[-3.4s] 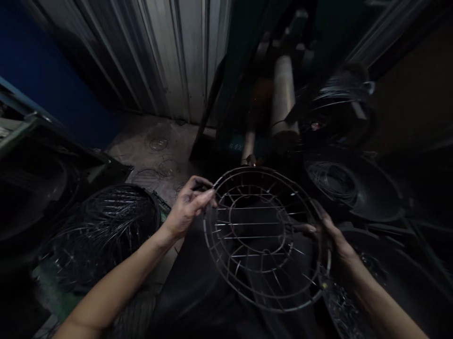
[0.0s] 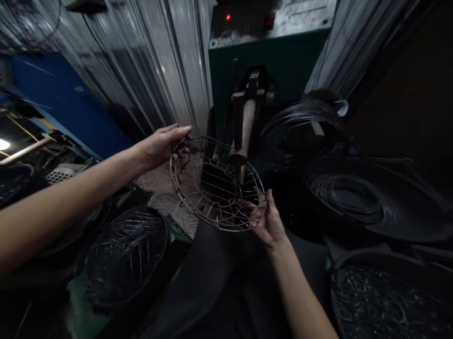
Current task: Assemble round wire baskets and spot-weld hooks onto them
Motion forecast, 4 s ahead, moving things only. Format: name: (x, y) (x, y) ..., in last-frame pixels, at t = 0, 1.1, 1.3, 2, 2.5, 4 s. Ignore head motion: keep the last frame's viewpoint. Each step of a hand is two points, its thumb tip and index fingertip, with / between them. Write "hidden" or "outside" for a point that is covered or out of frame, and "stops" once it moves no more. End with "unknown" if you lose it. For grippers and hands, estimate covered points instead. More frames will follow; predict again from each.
round wire basket: (217, 184) (207, 201) (207, 198) (204, 191) (212, 183) (210, 183)
left hand: (191, 128)/(189, 136) (166, 172)/(169, 172) (166, 168)/(168, 170) (161, 154)/(165, 160) (178, 131)/(179, 142) (171, 147)/(174, 152)
right hand: (265, 190)/(254, 188) (241, 190)/(249, 195) (239, 190)/(248, 194) (237, 189)/(244, 190) (238, 189)/(243, 192) (238, 183)/(245, 185)

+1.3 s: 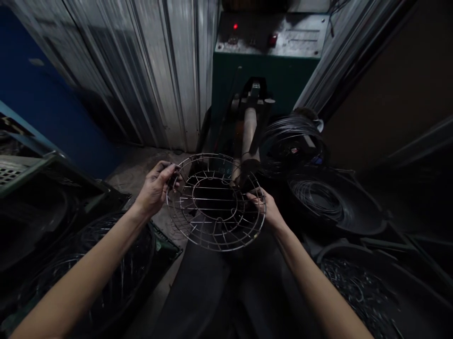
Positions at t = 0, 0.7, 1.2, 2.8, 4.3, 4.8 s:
round wire basket: (216, 202) (214, 194) (222, 186) (218, 186) (244, 212) (244, 216)
left hand: (175, 168)/(175, 170) (175, 152)/(174, 159) (197, 128)/(193, 140) (185, 145)/(183, 151) unknown
right hand: (246, 194)/(252, 198) (244, 192)/(248, 194) (244, 193)/(247, 195) (244, 187)/(247, 188) (269, 183)/(264, 187) (276, 227)/(274, 228)

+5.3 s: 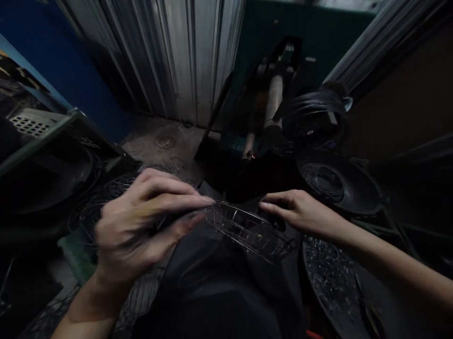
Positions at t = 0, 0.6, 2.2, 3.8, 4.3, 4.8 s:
round wire basket: (249, 230) (250, 247) (268, 227) (260, 209) (260, 209) (232, 226)
thin wire ring: hidden hidden (236, 245) (184, 171) hidden hidden
left hand: (210, 218)/(222, 211) (248, 238)/(248, 240) (234, 275)/(236, 268) (181, 158)/(179, 156) unknown
right hand: (260, 204)/(258, 212) (244, 221)/(245, 231) (308, 215)/(306, 215) unknown

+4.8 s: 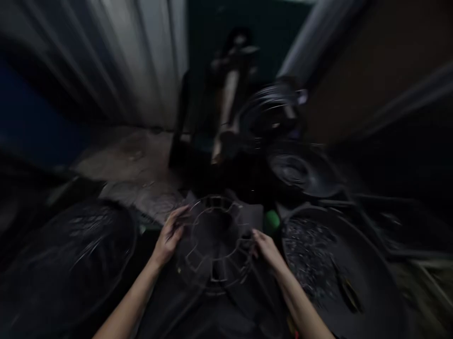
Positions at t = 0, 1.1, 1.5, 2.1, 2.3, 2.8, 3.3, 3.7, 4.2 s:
round wire basket: (214, 243) (219, 237) (219, 237) (230, 240) (232, 236) (234, 244) (230, 242) (230, 246) (230, 249)
large wire ring: hidden (295, 164) (280, 186) (244, 237) (224, 234) (224, 236) (223, 231) (223, 233) (223, 237)
left hand: (186, 225)/(190, 209) (186, 221)/(181, 206) (199, 211)/(197, 195) (183, 212)/(190, 199) (189, 217)/(190, 210) (189, 221)/(193, 213) (190, 215)/(194, 207) (190, 219)/(194, 211) (190, 223)/(194, 215)

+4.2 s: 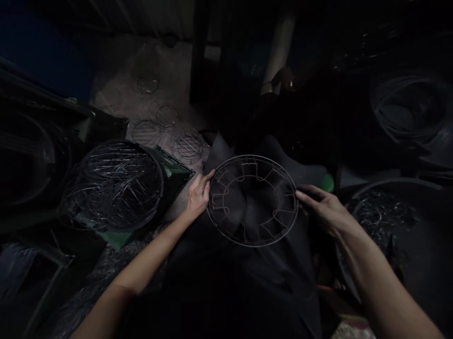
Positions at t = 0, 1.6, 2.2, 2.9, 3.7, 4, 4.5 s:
round wire basket: (252, 201) (245, 189) (236, 180) (239, 216) (239, 211) (235, 209) (235, 212)
large wire ring: (252, 201) (244, 202) (236, 193) (249, 229) (254, 225) (251, 223) (250, 224)
left hand: (210, 180)/(215, 170) (196, 183)/(196, 189) (195, 180)/(193, 185) (197, 202)/(196, 199) (209, 195)/(205, 194) (204, 192)/(199, 191) (207, 193)/(201, 194)
right hand: (295, 189)/(292, 187) (286, 213)/(288, 192) (261, 227)/(263, 215) (311, 270)/(300, 245) (313, 221)/(295, 207) (318, 235)/(304, 211) (308, 237)/(292, 225)

